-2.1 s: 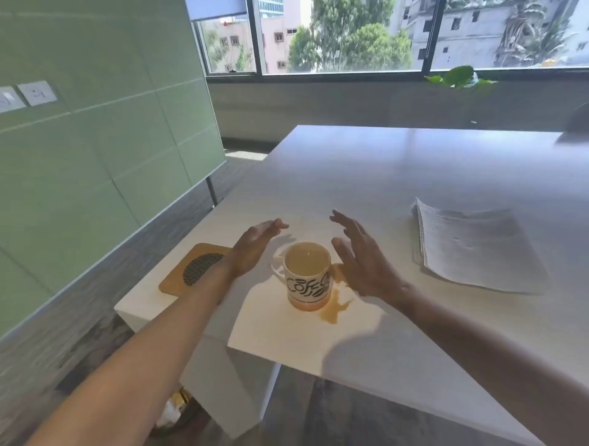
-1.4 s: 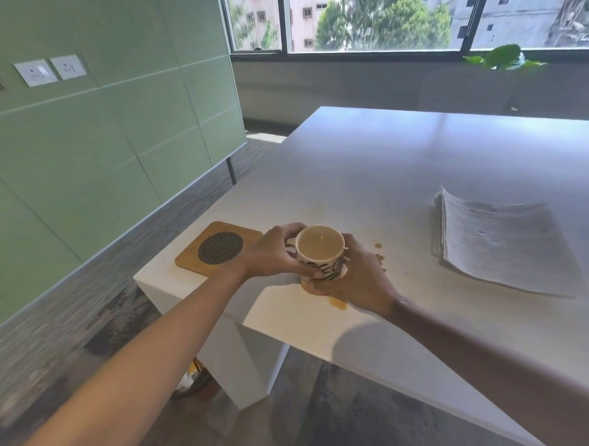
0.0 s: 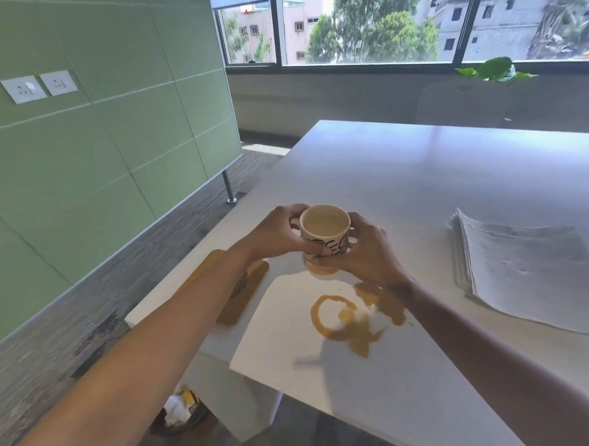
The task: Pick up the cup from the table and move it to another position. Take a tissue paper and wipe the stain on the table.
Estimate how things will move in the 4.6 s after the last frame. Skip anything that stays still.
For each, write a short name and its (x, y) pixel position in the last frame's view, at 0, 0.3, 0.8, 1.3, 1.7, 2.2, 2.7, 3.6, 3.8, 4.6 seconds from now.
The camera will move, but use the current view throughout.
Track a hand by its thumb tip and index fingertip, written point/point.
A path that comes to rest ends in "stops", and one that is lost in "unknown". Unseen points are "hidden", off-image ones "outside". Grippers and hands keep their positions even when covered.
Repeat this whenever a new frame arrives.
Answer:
cream coffee mug with orange base: (325, 238) (319, 219) (315, 219) (313, 222) stops
white tissue paper sheet: (529, 274) (529, 274) (529, 274) (529, 274) (529, 274) (529, 274) (534, 272) (525, 251) (505, 238) (440, 237)
left hand: (325, 251)/(323, 217) (321, 232)/(320, 204) (318, 231)/(316, 207) (315, 236)/(314, 210) (323, 214)/(313, 186) (380, 212)/(376, 190) (405, 232)/(409, 222) (429, 242)/(435, 233) (454, 255)/(440, 240) (422, 236)/(425, 234)
right hand: (315, 257)/(331, 218) (309, 238)/(327, 205) (308, 238)/(323, 209) (306, 242)/(321, 213) (324, 241)/(345, 200) (478, 245)/(483, 230) (461, 303)/(479, 268) (546, 230)/(517, 222) (542, 219)/(515, 209) (506, 258)/(530, 231)

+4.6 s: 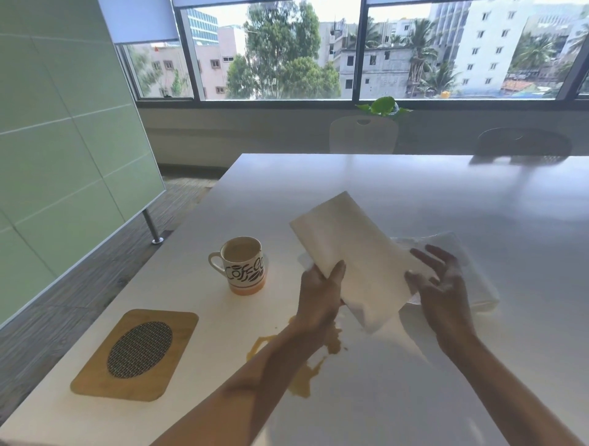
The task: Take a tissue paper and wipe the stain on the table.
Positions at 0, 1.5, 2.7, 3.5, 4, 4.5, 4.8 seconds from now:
white tissue paper sheet: (359, 257) (333, 288) (325, 312) (293, 337) (285, 357) (304, 365) (347, 328)
left hand: (341, 263)/(343, 260) (273, 294)/(273, 294) (240, 297)/(250, 302) (255, 287)/(250, 292) (251, 287)/(245, 291) (259, 294)/(248, 296) (262, 285)/(248, 291)
right hand: (408, 272)/(420, 246) (335, 302)/(317, 290) (308, 325)/(288, 300) (265, 360)/(250, 330) (281, 383)/(246, 380) (308, 381)/(298, 392) (342, 318)/(355, 338)

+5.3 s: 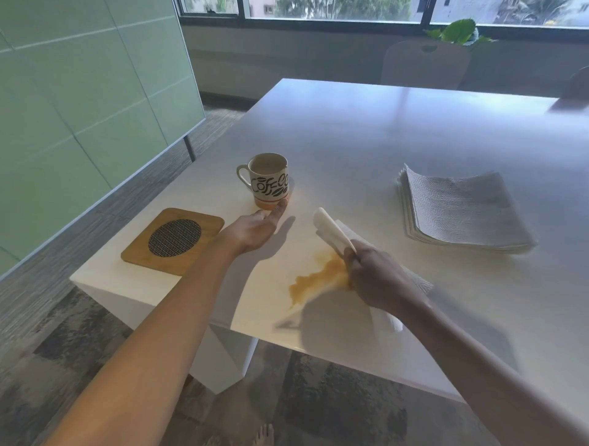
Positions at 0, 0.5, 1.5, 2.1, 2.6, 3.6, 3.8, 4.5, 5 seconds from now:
white tissue paper sheet: (370, 269) (358, 269) (316, 288) (306, 323) (340, 241) (331, 223) (334, 213) (341, 221) (340, 226)
left hand: (285, 197)/(272, 206) (282, 197)/(270, 207) (285, 200)/(270, 208) (285, 200)/(268, 209) (277, 200)/(274, 222) (301, 186)/(303, 189) (281, 165)/(297, 184) (312, 226)/(309, 199) (317, 232)/(312, 202)
right hand: (348, 247)/(343, 257) (320, 271)/(323, 241) (301, 307)/(282, 268) (304, 333)/(268, 330) (361, 230)/(345, 234) (363, 224)/(355, 212) (359, 215)/(357, 199) (382, 195)/(359, 196) (364, 220)/(356, 216)

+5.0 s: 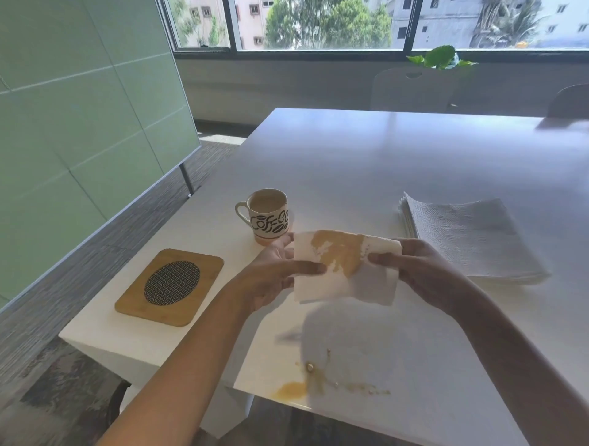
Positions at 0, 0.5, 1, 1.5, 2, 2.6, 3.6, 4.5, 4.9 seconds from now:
white tissue paper sheet: (346, 267) (355, 257) (357, 277) (354, 256) (278, 311) (358, 232) (264, 345) (335, 418) (389, 443)
left hand: (322, 274)/(315, 240) (324, 266)/(316, 242) (293, 258)/(289, 253) (282, 250)/(279, 255) (267, 220)/(267, 236) (260, 221)/(266, 234) (265, 223)/(259, 232) (271, 226)/(261, 237) (279, 227)/(263, 236)
right hand: (371, 260)/(362, 256) (365, 263)/(363, 254) (373, 309)/(350, 279) (338, 276)/(345, 251) (293, 336)/(268, 312) (376, 255)/(357, 230) (290, 367)/(263, 353) (384, 415)/(355, 409) (442, 429)/(419, 426)

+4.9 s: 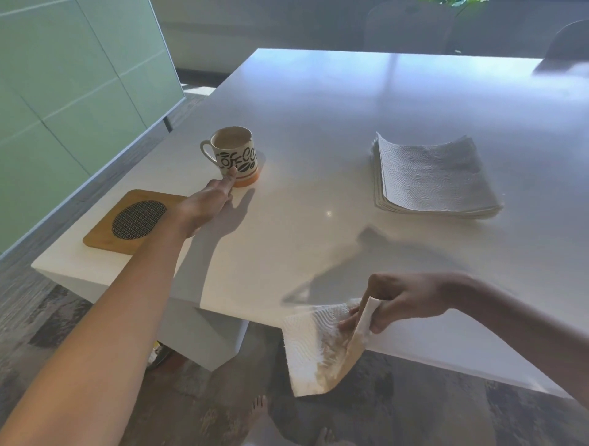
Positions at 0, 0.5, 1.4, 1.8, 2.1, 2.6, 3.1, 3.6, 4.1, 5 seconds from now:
white tissue paper sheet: (327, 345) (417, 293) (329, 196) (310, 172) (316, 175) (312, 164) (348, 185) (332, 192) (343, 212) (333, 278)
left hand: (236, 159)/(229, 176) (251, 180)/(244, 196) (289, 196)/(301, 199) (283, 189)/(267, 178) (285, 187)/(283, 184) (321, 186)/(326, 170) (302, 190)/(309, 184) (257, 200)/(246, 193) (256, 202)/(244, 193) (249, 206)/(237, 193)
right hand: (371, 331)/(357, 333) (440, 283)/(424, 278) (355, 190)/(339, 185) (337, 163)/(328, 165) (348, 159)/(341, 157) (324, 166)/(308, 170) (356, 181)/(353, 171) (352, 196)/(340, 185) (342, 224)/(333, 215) (351, 254)/(344, 256)

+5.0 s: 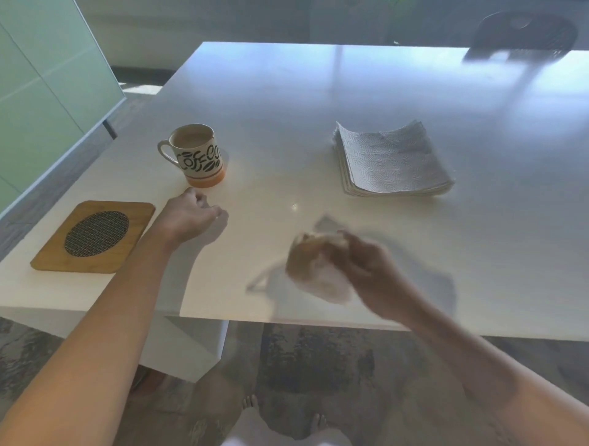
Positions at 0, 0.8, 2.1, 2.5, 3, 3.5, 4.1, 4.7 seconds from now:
white tissue paper sheet: (318, 265) (386, 266) (234, 290) (168, 299) (249, 214) (317, 203) (202, 248) (207, 269)
left hand: (220, 205)/(205, 193) (224, 213)/(204, 196) (219, 200)/(207, 198) (210, 173)/(214, 195) (196, 167)/(202, 197) (200, 179)/(203, 193) (204, 176)/(204, 195) (196, 169)/(206, 198)
right hand: (334, 239)/(325, 242) (381, 278)/(363, 265) (241, 305)/(237, 292) (180, 297)/(167, 285) (253, 194)/(250, 192) (323, 199)/(321, 200) (212, 246)/(195, 242) (195, 251)/(201, 259)

